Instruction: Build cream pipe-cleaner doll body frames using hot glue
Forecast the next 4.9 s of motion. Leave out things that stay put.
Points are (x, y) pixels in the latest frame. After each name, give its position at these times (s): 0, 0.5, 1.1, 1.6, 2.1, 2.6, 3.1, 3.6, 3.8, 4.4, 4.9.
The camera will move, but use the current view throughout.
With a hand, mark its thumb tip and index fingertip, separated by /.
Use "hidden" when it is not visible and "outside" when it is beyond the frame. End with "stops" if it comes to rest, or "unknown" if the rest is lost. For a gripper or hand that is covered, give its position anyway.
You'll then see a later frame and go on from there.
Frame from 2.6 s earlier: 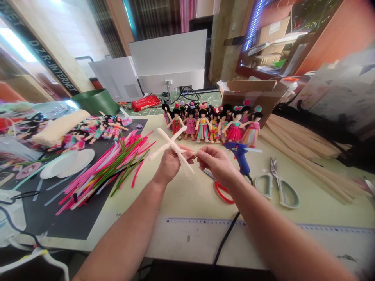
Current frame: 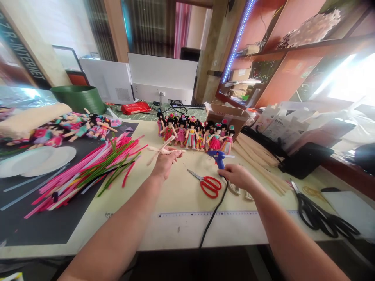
blue hot glue gun: (219, 158) (219, 154) (208, 157) stops
right hand: (217, 170)/(223, 176) (211, 156)/(212, 158) (204, 157)/(201, 165) stops

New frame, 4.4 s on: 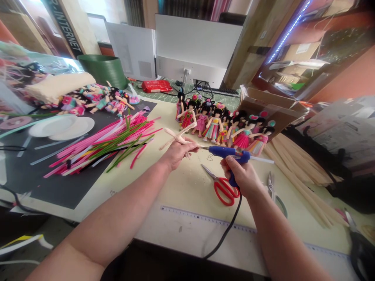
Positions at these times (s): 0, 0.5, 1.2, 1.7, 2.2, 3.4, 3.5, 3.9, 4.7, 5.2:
cream pipe-cleaner doll frame: (180, 140) (180, 140) (180, 140) (180, 139) (181, 140) (174, 135) (174, 135) (177, 136) stops
blue hot glue gun: (233, 156) (233, 156) (235, 156) (239, 163) (239, 160) stops
red-handled scissors: (220, 185) (220, 185) (220, 185) (220, 185) (220, 185) (214, 170) (210, 170) (208, 164) stops
left hand: (197, 144)/(194, 143) (197, 144)/(194, 144) (196, 144)/(192, 143) (197, 144)/(193, 144) (199, 147)/(194, 146) (191, 136)/(186, 138) (191, 137)/(187, 138) (194, 140)/(192, 141) (197, 141)/(193, 143) (198, 142)/(193, 142)
right hand: (226, 155)/(223, 165) (224, 155)/(222, 165) (228, 158)/(228, 164) (233, 167)/(235, 168) (265, 194)/(261, 196) (207, 160)/(205, 153) (205, 161)/(205, 157) (206, 161)/(206, 165) (208, 160)/(210, 165) (208, 160)/(209, 165)

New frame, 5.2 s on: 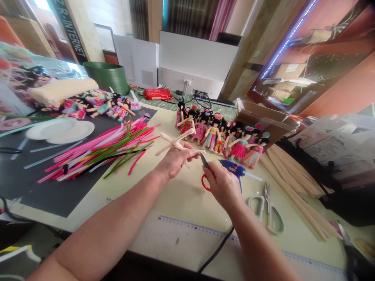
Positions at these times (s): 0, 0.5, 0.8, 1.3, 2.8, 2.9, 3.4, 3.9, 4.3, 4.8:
red-handled scissors: (208, 174) (208, 175) (209, 175) (210, 178) (212, 185) (213, 187) (213, 185) (210, 182) (224, 185) (209, 182)
right hand: (206, 169)/(207, 174) (205, 168)/(207, 174) (205, 168)/(207, 174) (207, 169)/(206, 174) (206, 169)/(200, 173) (207, 169)/(200, 175) (207, 167)/(201, 172) (205, 169)/(207, 177) (213, 164)/(204, 174) (205, 169)/(205, 175)

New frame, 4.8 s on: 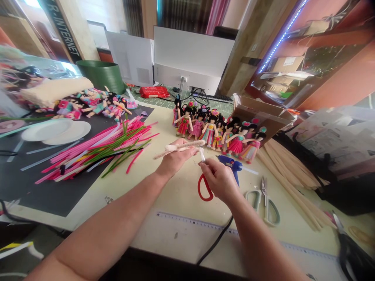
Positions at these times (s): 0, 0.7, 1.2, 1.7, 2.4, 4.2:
red-handled scissors: (206, 177) (216, 180) (206, 178) (207, 181) (205, 188) (205, 188)
left hand: (197, 149)/(194, 148) (194, 147)/(192, 148) (197, 149)/(194, 149) (192, 146)/(188, 147) (202, 157)/(198, 158) (198, 157)/(194, 156)
right hand: (202, 165)/(203, 171) (209, 159)/(200, 167) (201, 165)/(203, 173) (203, 167)/(202, 167) (206, 162)/(204, 161) (354, 190)/outside

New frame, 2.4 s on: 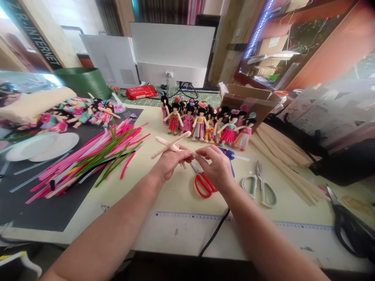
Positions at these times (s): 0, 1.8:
right hand: (198, 156)/(196, 155) (344, 161)/outside

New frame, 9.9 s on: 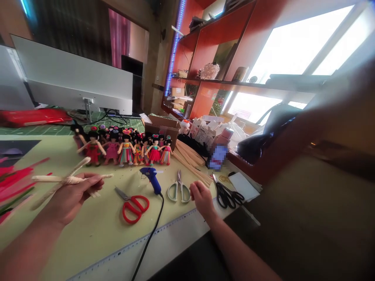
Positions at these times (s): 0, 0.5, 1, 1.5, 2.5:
cream pipe-cleaner doll frame: (71, 180) (71, 179) (68, 178) (79, 178) (95, 170)
left hand: (105, 176)/(97, 177) (101, 175)/(99, 176) (97, 173)/(94, 177) (104, 175)/(100, 180) (98, 170)/(101, 170)
right hand: (192, 183)/(192, 192) (140, 192)/(141, 200) (121, 167)/(117, 164) (110, 178)/(112, 178) (115, 177)/(115, 181)

